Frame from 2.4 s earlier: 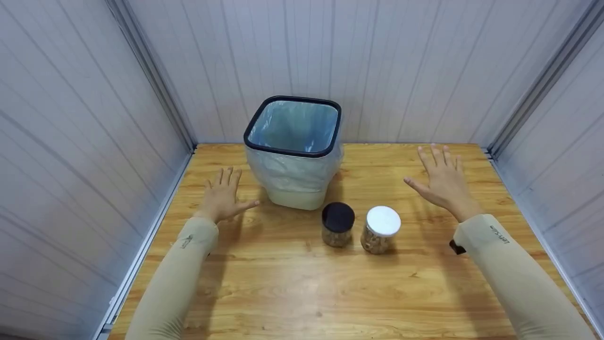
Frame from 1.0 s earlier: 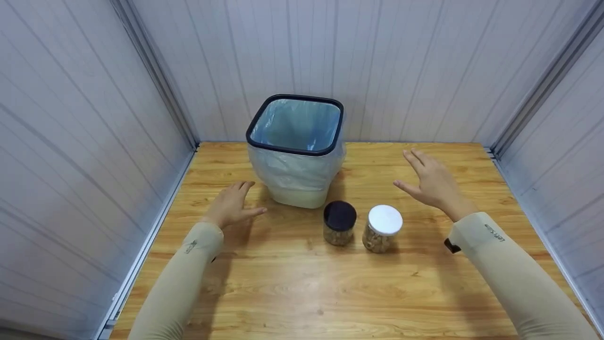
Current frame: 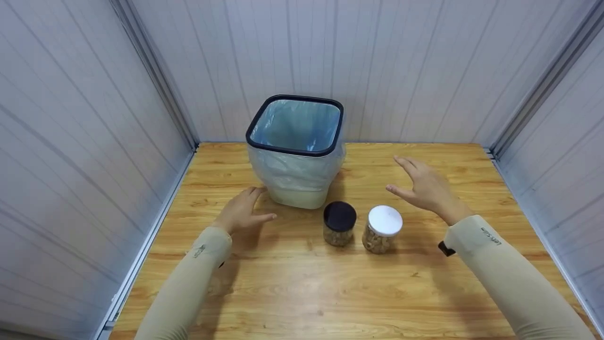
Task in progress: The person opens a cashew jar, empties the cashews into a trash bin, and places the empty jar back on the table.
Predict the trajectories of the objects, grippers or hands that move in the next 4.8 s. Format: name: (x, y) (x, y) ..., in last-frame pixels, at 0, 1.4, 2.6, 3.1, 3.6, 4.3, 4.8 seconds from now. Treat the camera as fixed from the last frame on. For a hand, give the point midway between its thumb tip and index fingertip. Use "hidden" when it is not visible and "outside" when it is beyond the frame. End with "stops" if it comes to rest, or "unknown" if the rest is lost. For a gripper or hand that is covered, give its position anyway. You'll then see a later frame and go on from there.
left hand: (269, 199) (278, 204) (285, 207) (288, 209) (292, 209) (298, 214) (300, 215)
right hand: (388, 171) (373, 180) (361, 188) (356, 194) (349, 198) (341, 205) (337, 210)

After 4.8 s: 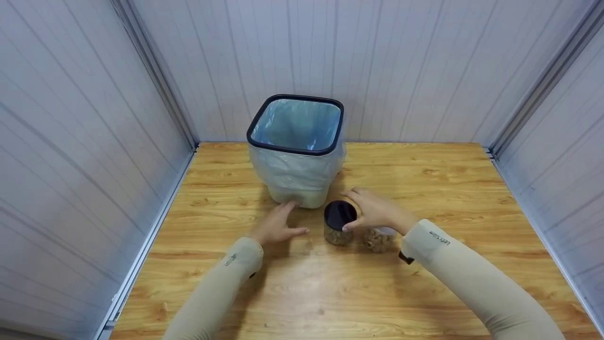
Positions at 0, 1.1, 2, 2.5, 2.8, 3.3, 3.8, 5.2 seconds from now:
clear plastic jar of nuts: (339, 230) (338, 230) (334, 225) (331, 220) (329, 219) stops
left hand: (301, 215) (307, 219) (310, 218) (316, 217) (320, 217) (326, 219) stops

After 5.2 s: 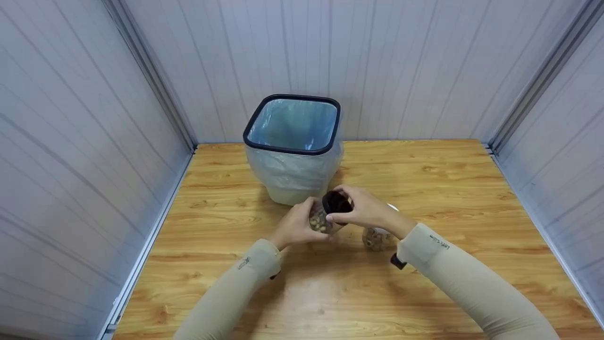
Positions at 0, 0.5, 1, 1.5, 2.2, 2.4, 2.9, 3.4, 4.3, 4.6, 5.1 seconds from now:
round black jar lid: (338, 205) (337, 206) (339, 208) (340, 207) (340, 207) (341, 207) (341, 210) (338, 208) (336, 211) (335, 216) (335, 219)
right hand: (326, 203) (325, 206) (328, 210) (329, 207) (329, 209) (329, 210) (329, 213) (330, 202) (329, 210) (330, 215) (330, 219)

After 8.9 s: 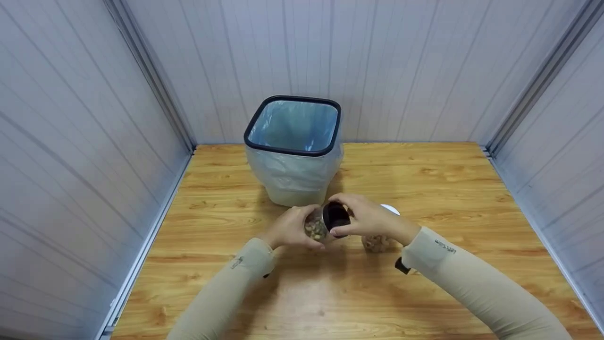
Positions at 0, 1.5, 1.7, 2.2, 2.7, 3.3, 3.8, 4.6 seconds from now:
clear plastic jar of nuts: (319, 224) (313, 222) (311, 222) (303, 221) (296, 218) (287, 213) stops
round black jar lid: (337, 218) (335, 218) (336, 218) (337, 218) (337, 219) (335, 219) (330, 224) (327, 232)
left hand: (320, 228) (312, 223) (310, 224) (302, 223) (293, 222) (284, 216) stops
right hand: (326, 215) (327, 218) (328, 217) (329, 218) (328, 218) (326, 218) (321, 221) (320, 229)

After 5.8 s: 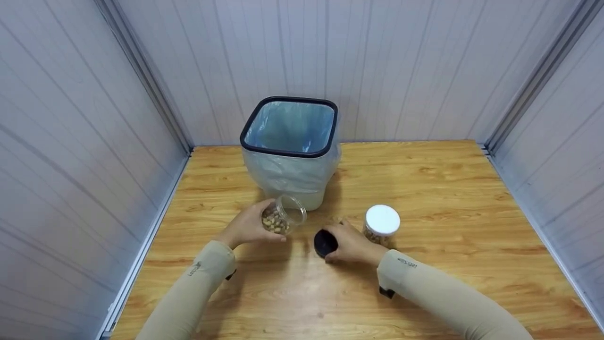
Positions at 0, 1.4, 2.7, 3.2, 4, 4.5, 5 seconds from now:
right hand: (320, 241) (318, 224) (327, 187) (325, 172) (318, 151) (311, 150) (308, 152)

